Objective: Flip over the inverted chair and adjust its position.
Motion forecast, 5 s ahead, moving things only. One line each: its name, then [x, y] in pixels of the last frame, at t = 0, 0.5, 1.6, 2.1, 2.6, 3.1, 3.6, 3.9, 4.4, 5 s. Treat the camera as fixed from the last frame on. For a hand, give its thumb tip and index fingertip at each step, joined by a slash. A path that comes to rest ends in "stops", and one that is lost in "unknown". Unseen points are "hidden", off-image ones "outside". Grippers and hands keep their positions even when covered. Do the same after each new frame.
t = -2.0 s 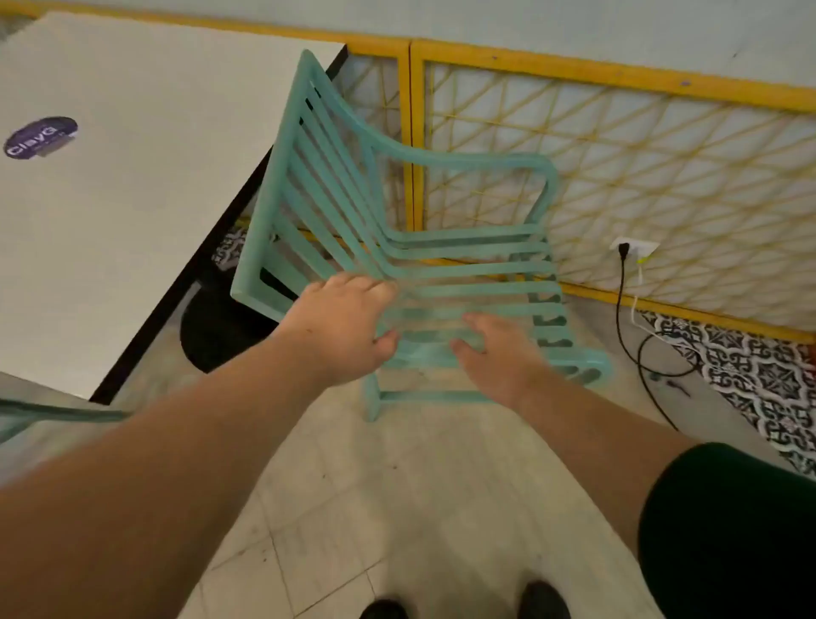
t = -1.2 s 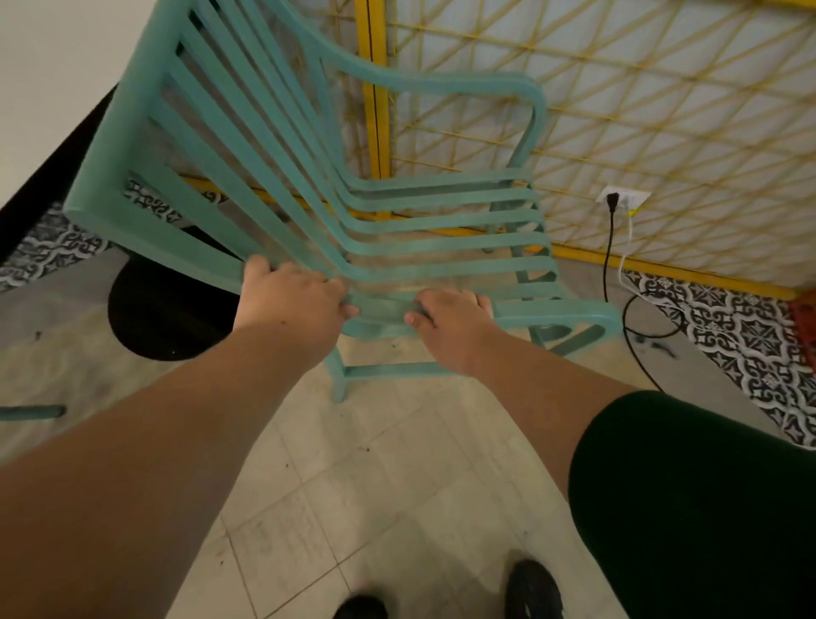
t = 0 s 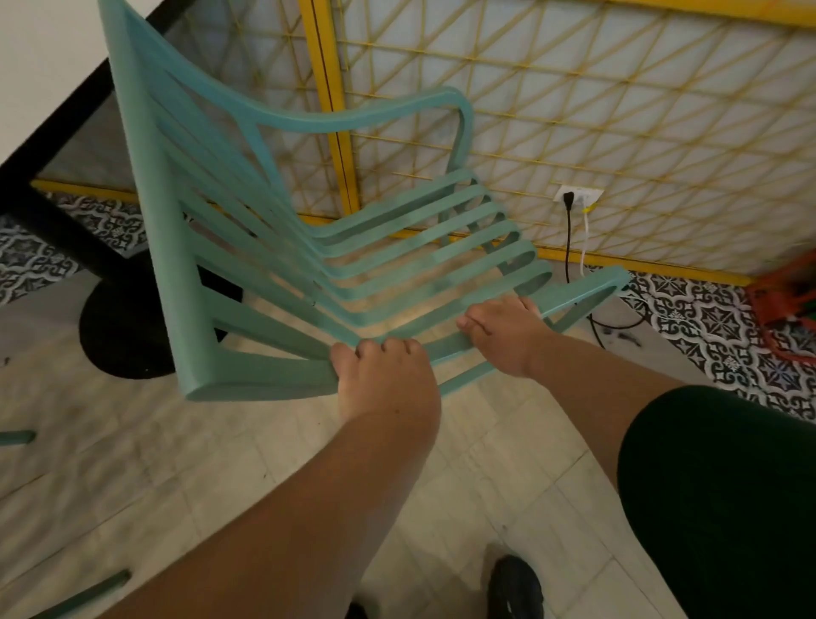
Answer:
mint green slatted armchair: [344, 265] [310, 234] [270, 292] [380, 327] [384, 300] [338, 284] [349, 316] [383, 338] [394, 340] [325, 318]
left hand: [414, 370]/[403, 358] [189, 204]/[183, 230] [203, 253]/[195, 302] [332, 303]/[302, 341] [321, 276]/[295, 319] [201, 211]/[188, 252] [251, 260]/[233, 297] [271, 298]/[252, 340] [319, 311]/[285, 364] [201, 279]/[138, 331]
right hand: [463, 313]/[472, 339] [261, 286]/[250, 308] [233, 477]/[244, 416] [443, 524]/[444, 509] [261, 396]/[309, 382] [272, 363]/[330, 388] [350, 397]/[411, 419] [407, 421]/[479, 431] [454, 416]/[527, 418] [351, 361]/[459, 396]

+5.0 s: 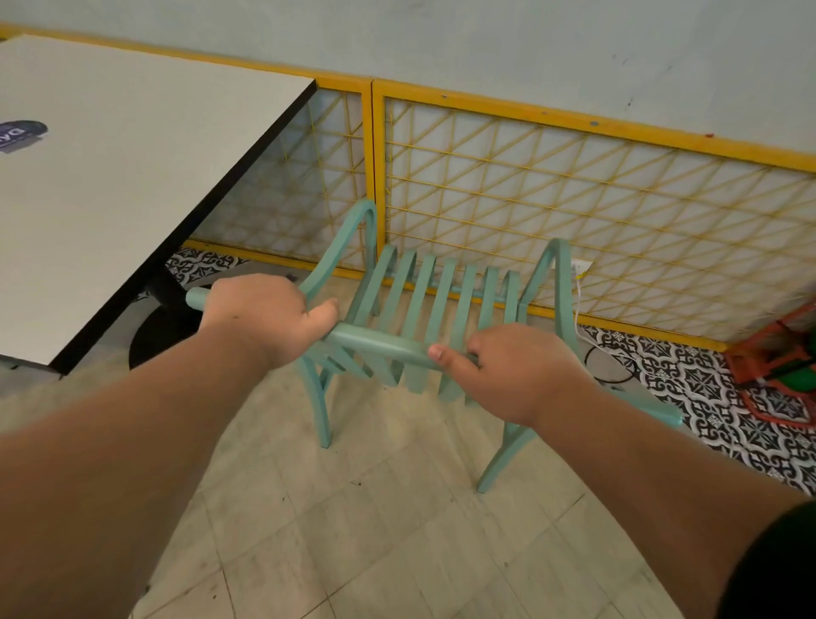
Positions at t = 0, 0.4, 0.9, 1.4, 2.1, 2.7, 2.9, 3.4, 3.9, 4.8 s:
mint green slatted armchair: [414, 325] [423, 323] [422, 325] [431, 330] [406, 346] [428, 343] [434, 341] [448, 340] [462, 331] [465, 324]
left hand: [334, 300]/[282, 332] [342, 304]/[296, 341] [358, 331]/[372, 321] [418, 336]/[385, 384] [384, 388]/[318, 404] [441, 396]/[371, 434] [463, 395]/[394, 429] [486, 389]/[476, 367] [513, 388]/[501, 361] [563, 367]/[559, 316]
right hand: [433, 348]/[490, 381] [451, 339]/[511, 367] [498, 326]/[549, 351] [531, 311]/[568, 334] [430, 332]/[478, 363] [474, 331]/[525, 349] [490, 328]/[541, 339] [532, 315]/[567, 325] [548, 303]/[544, 274] [590, 287]/[621, 247]

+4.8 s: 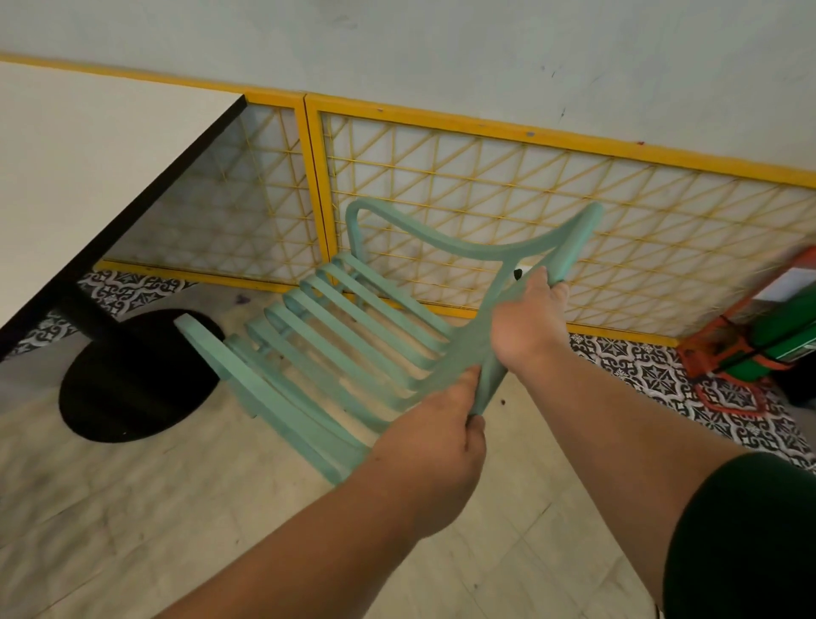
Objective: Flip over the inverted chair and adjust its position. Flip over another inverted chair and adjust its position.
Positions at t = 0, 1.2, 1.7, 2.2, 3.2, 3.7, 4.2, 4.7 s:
mint green slatted armchair: [389, 357] [406, 359] [401, 360] [408, 353] [409, 332] [252, 397] stops
left hand: [482, 405]/[479, 347] [380, 424]/[355, 430] [386, 439]/[356, 422] [431, 432]/[391, 407] [444, 390]/[405, 373] [290, 369]/[272, 324] outside unknown
right hand: [518, 309]/[549, 265] [475, 385]/[505, 334] [474, 434]/[505, 433] [506, 427]/[540, 399] [525, 376]/[558, 353] [501, 331]/[510, 302] [285, 401]/[341, 317] outside

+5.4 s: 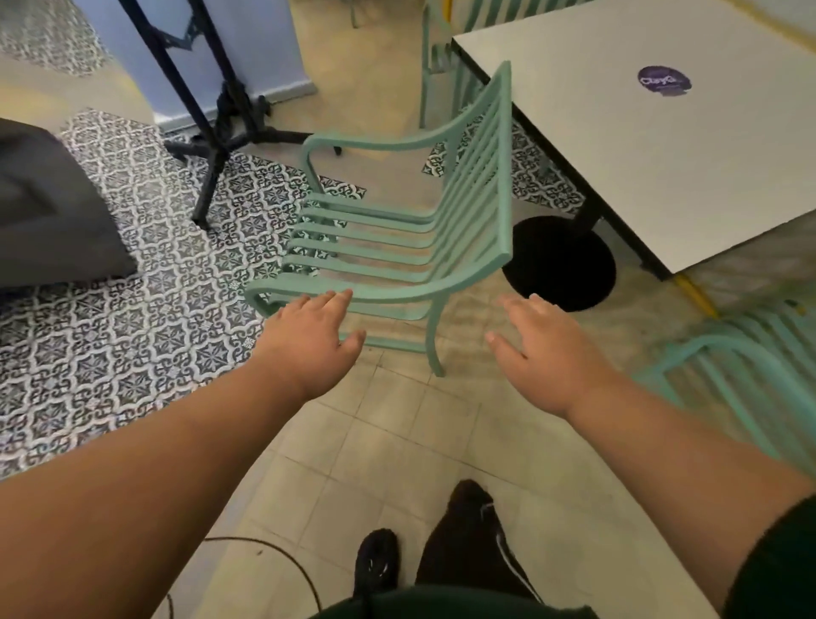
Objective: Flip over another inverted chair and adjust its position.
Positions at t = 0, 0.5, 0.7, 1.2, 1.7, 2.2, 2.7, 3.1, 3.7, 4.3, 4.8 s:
mint green slatted armchair: [408, 243] [408, 243] [411, 231] [410, 238] [413, 240] [409, 241] [402, 241] [396, 231] [399, 234] [393, 242] [387, 249]
left hand: [361, 327]/[344, 285] [372, 272]/[359, 249] [375, 276]/[366, 259] [385, 289]/[370, 297] [383, 289]/[366, 303] [354, 284]/[341, 295] [335, 272]/[325, 277] [400, 265]/[406, 290] [432, 271]/[436, 253] [385, 293]/[395, 272] [342, 306]/[368, 291]
right hand: [490, 332]/[502, 295] [446, 265]/[454, 242] [458, 275]/[464, 280] [470, 277]/[470, 282] [461, 277]/[454, 282] [417, 284]/[408, 288] [380, 277]/[372, 280] [426, 221]/[421, 233] [428, 211]/[447, 216] [409, 232]/[423, 241] [381, 244]/[392, 259]

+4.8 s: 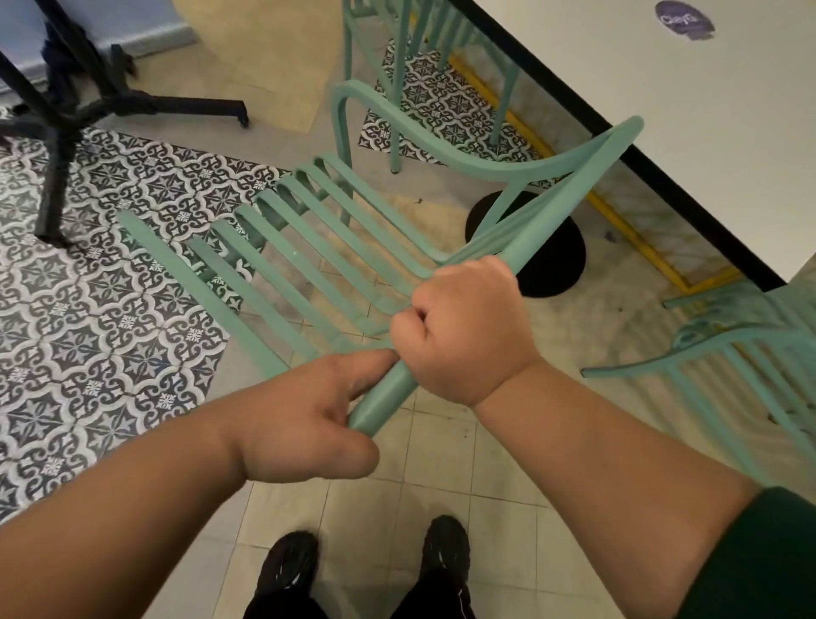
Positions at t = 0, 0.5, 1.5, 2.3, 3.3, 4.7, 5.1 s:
mint green slatted armchair: [383, 281] [356, 275] [386, 286] [368, 280] [350, 266] [358, 263] [335, 261]
left hand: [374, 449]/[410, 399] [428, 369]/[431, 301] [354, 361]/[393, 303] [247, 382]/[288, 337] [363, 299]/[279, 344] [220, 210]/[191, 236] [268, 241]/[251, 237]
right hand: [416, 306]/[450, 336] [409, 290]/[428, 277] [449, 311]/[519, 301] [377, 330]/[466, 342] [484, 313]/[572, 322] [340, 329]/[412, 388] [356, 338]/[353, 306]

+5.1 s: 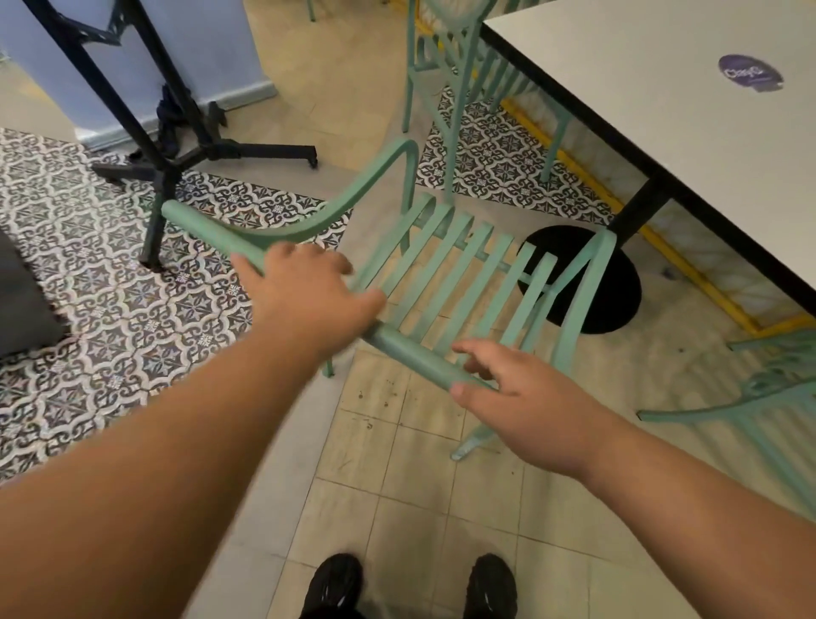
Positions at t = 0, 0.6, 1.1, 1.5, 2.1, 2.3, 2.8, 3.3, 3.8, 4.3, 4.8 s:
mint green slatted armchair: [427, 306] [430, 296] [429, 299] [420, 299] [390, 295] [384, 290] [373, 297] [381, 300] stops
left hand: [371, 287]/[351, 281] [382, 297]/[329, 234] [339, 280]/[283, 239] [318, 264]/[273, 223] [282, 244]/[260, 206] [276, 235]/[255, 199] [295, 224]/[292, 200] [455, 415]/[408, 408] [414, 438]/[387, 422] [370, 441]/[338, 420] [301, 280]/[243, 224]
right hand: [451, 377]/[443, 346] [467, 381]/[451, 330] [465, 384]/[436, 342] [434, 376]/[408, 332] [383, 354]/[368, 311] [361, 344]/[350, 302] [398, 334]/[382, 323] [455, 372]/[450, 393] [442, 383]/[437, 404] [417, 384]/[419, 409] [475, 347]/[474, 345]

